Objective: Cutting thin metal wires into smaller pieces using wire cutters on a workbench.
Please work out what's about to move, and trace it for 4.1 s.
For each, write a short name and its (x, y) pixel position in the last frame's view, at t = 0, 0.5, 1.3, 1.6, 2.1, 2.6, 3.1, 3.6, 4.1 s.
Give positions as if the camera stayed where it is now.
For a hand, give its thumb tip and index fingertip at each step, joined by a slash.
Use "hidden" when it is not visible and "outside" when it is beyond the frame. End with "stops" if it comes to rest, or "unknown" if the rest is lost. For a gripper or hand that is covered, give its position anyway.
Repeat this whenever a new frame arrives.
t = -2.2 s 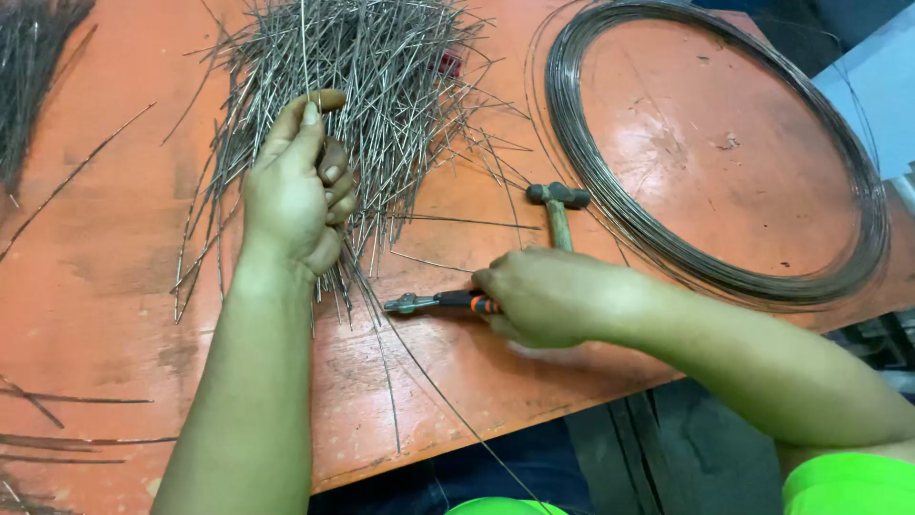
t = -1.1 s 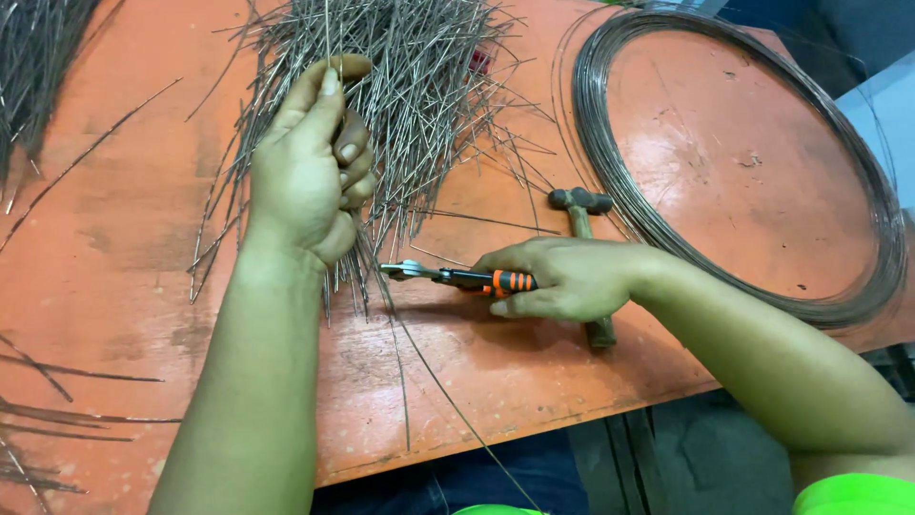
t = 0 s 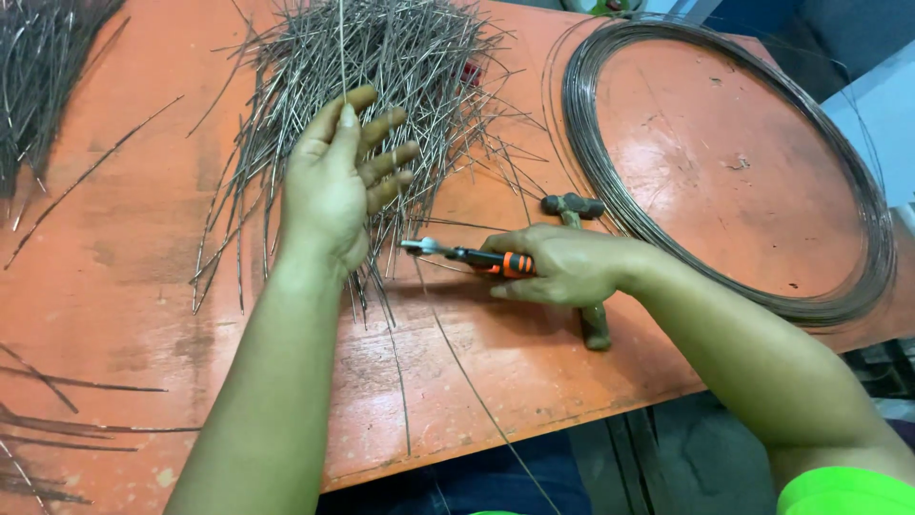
orange and black wire cutters: (476, 257) (508, 142) (493, 155) (500, 153) (466, 240) (457, 270) (451, 265) (500, 139) (491, 149)
long thin wire strand: (440, 329) (482, 302) (462, 321) (452, 323) (413, 334) (414, 344) (424, 344) (489, 292) (466, 313)
short straight wire piece: (345, 97) (442, 161) (447, 169) (440, 169) (348, 98) (325, 91) (314, 92) (430, 158) (444, 167)
left hand: (351, 114)/(371, 93) (441, 177)/(460, 167) (445, 185)/(467, 178) (438, 183)/(459, 179) (346, 108)/(369, 104) (329, 102)/(353, 96) (318, 105)/(342, 93) (434, 170)/(450, 163) (442, 183)/(466, 173)
right hand: (496, 295)/(490, 273) (508, 193)/(512, 189) (489, 198)/(502, 197) (491, 193)/(508, 196) (487, 271)/(491, 264) (481, 295)/(476, 286) (475, 293)/(471, 278) (496, 186)/(503, 186) (493, 199)/(497, 193)

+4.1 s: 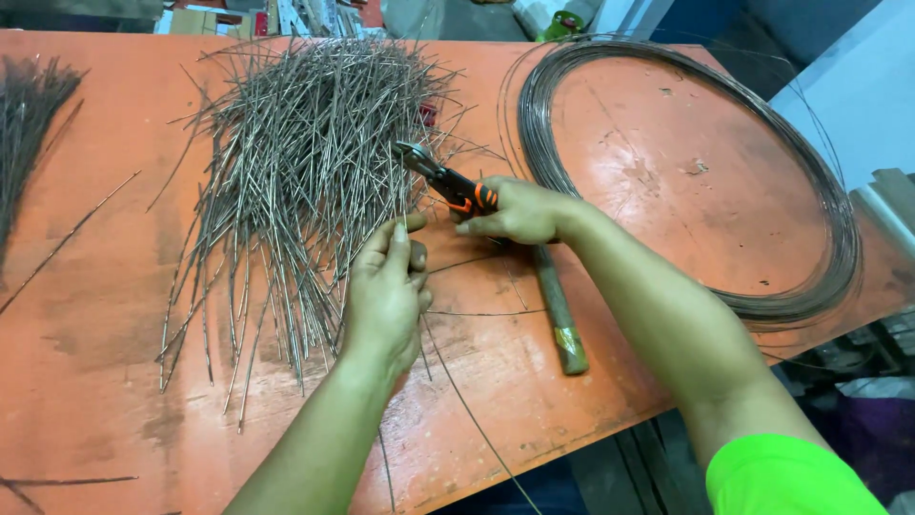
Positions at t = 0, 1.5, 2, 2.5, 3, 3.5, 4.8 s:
orange and black wire cutters: (450, 186) (415, 299) (452, 180) (450, 184) (454, 187) (425, 292) (451, 172)
long thin wire strand: (439, 355) (395, 381) (456, 326) (435, 354) (414, 364) (370, 382) (433, 334)
short straight wire piece: (400, 215) (252, 157) (396, 211) (399, 218) (385, 213) (259, 157) (354, 196)
left hand: (400, 229)/(423, 217) (254, 168)/(274, 153) (399, 224)/(420, 212) (400, 233)/(424, 222) (385, 225)/(407, 220) (262, 169)/(286, 160) (356, 205)/(374, 194)
right hand: (458, 234)/(462, 228) (441, 326)/(430, 310) (465, 229)/(465, 218) (463, 230)/(462, 222) (458, 234)/(469, 232) (451, 315)/(442, 303) (459, 214)/(465, 206)

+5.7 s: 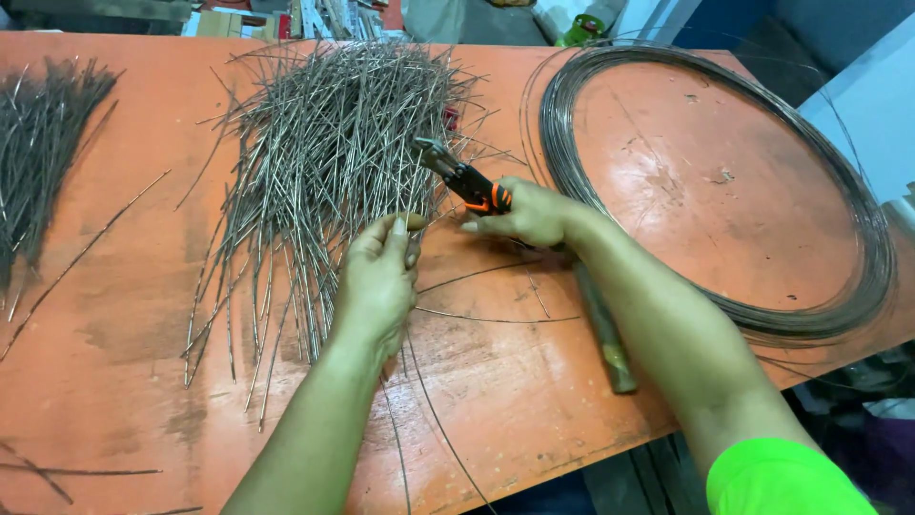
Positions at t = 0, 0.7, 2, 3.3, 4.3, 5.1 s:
orange and black wire cutters: (470, 185) (435, 303) (461, 174) (432, 306) (448, 181) (464, 186)
long thin wire strand: (416, 365) (384, 386) (428, 349) (386, 396) (428, 388) (387, 389)
short straight wire piece: (399, 212) (271, 152) (394, 206) (280, 159) (359, 194) (384, 210)
ball-peen hammer: (596, 315) (594, 334) stops
left hand: (399, 225)/(422, 218) (271, 165)/(296, 156) (394, 219)/(416, 213) (282, 170)/(306, 162) (363, 205)/(383, 198) (383, 221)/(406, 221)
right hand: (475, 229)/(478, 226) (463, 324)/(451, 314) (465, 216)/(471, 211) (452, 330)/(443, 317) (458, 222)/(457, 210) (467, 234)/(470, 229)

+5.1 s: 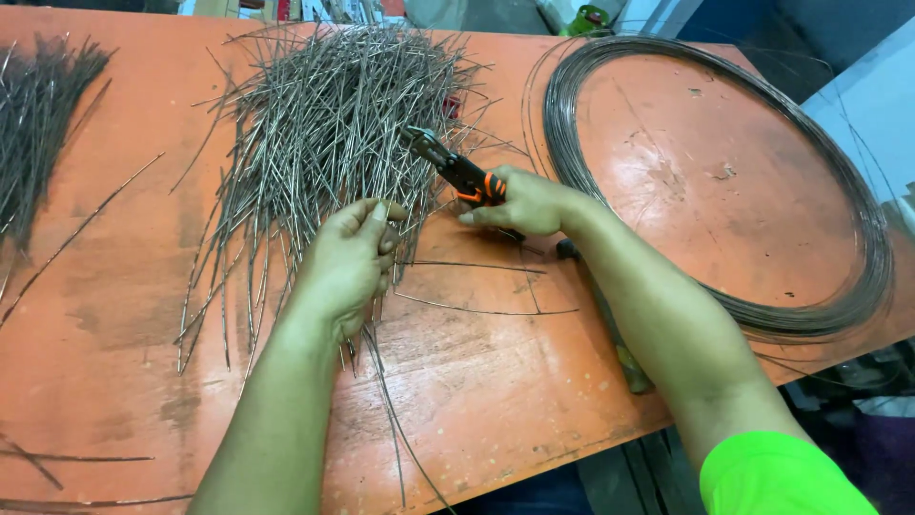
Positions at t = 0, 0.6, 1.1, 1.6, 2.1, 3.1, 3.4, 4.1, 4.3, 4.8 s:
orange and black wire cutters: (463, 175) (430, 280) (416, 298) (413, 295) (453, 165) (465, 166) (449, 215) (437, 279) (435, 278) (421, 284)
long thin wire strand: (383, 379) (376, 384) (379, 389) (387, 384) (489, 333) (465, 373) (461, 355) (463, 349) (464, 349) (475, 361)
short straight wire piece: (382, 197) (275, 146) (267, 142) (267, 145) (377, 192) (399, 205) (305, 168) (275, 158) (275, 160) (280, 167)
left hand: (380, 209)/(404, 209) (273, 159)/(298, 152) (267, 154)/(294, 150) (267, 158)/(294, 146) (381, 202)/(399, 194) (398, 215)/(421, 213) (302, 177)/(326, 173) (276, 167)/(299, 162) (275, 169)/(297, 162) (280, 175)/(301, 170)
right hand: (465, 223)/(469, 219) (455, 304)/(439, 289) (441, 318)/(424, 306) (438, 320)/(422, 305) (457, 200)/(460, 195) (465, 212)/(473, 206) (463, 255)/(464, 243) (459, 306)/(451, 292) (465, 307)/(452, 286) (464, 303)/(450, 285)

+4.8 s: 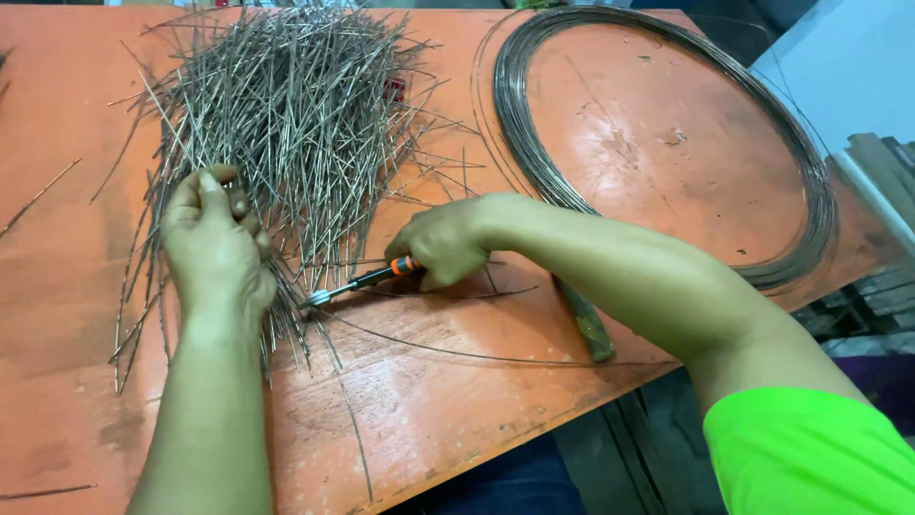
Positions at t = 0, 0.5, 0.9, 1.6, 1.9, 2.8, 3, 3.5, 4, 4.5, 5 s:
orange and black wire cutters: (372, 278) (365, 274) (385, 316) (432, 314) stops
long thin wire strand: (436, 351) hidden hidden hidden hidden (537, 440) (487, 379) (489, 359) (463, 396) (463, 361) (472, 405)
short straight wire piece: (203, 167) (220, 168) (272, 177) (385, 210) (390, 213) (363, 200) (421, 247) (443, 266) (412, 209) (462, 279) (378, 195)
left hand: (204, 176)/(228, 169) (216, 177)/(247, 175) (272, 192)/(290, 187) (381, 224)/(400, 223) (384, 224)/(402, 222) (360, 203)/(370, 221) (420, 251)/(421, 262) (444, 269)/(441, 276) (407, 223)/(421, 213) (470, 351)/(454, 350) (375, 205)/(379, 190)
right hand: (419, 292)/(405, 276) (399, 310)/(418, 289) (410, 353)/(401, 276) (451, 258)/(459, 221) (503, 197)/(533, 160) (461, 401)/(435, 360) (474, 217)/(455, 222) (435, 245)/(423, 225) (458, 401)/(451, 378) (462, 202)/(439, 179) (443, 382)/(430, 374)

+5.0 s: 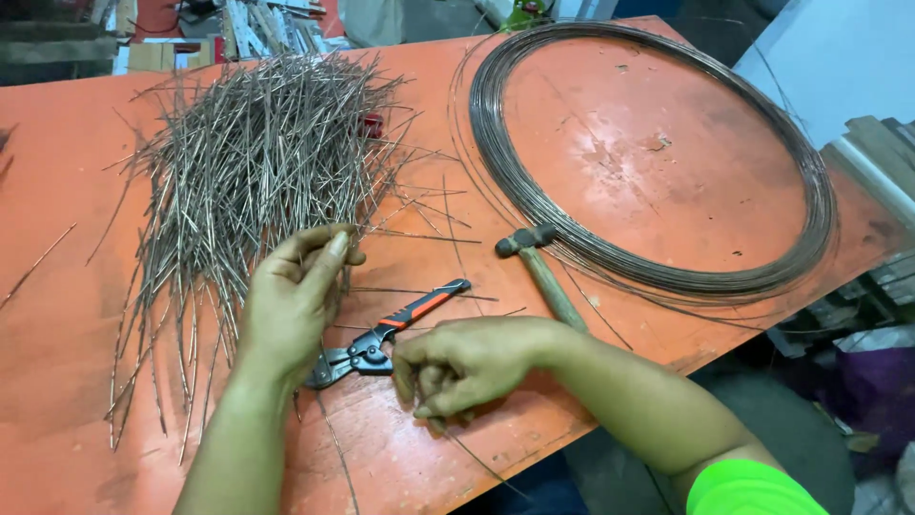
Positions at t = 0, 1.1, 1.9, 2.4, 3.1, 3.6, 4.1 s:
long thin wire strand: (450, 436) (410, 373) (453, 342) (415, 350) (401, 348) (410, 324) (412, 330)
short straight wire piece: (346, 232) (377, 234) (421, 292) (362, 235) (350, 234) (373, 242) (398, 265)
left hand: (343, 242)/(347, 227) (380, 261)/(379, 241) (424, 316)/(422, 297) (356, 251)/(363, 231) (345, 243)/(329, 192) (375, 254)/(375, 226) (400, 278)/(397, 250)
right hand: (418, 415)/(406, 407) (442, 437)/(440, 417) (433, 283)/(420, 200) (457, 432)/(436, 378) (461, 427)/(461, 427) (438, 384)/(444, 391) (414, 343)/(412, 367)

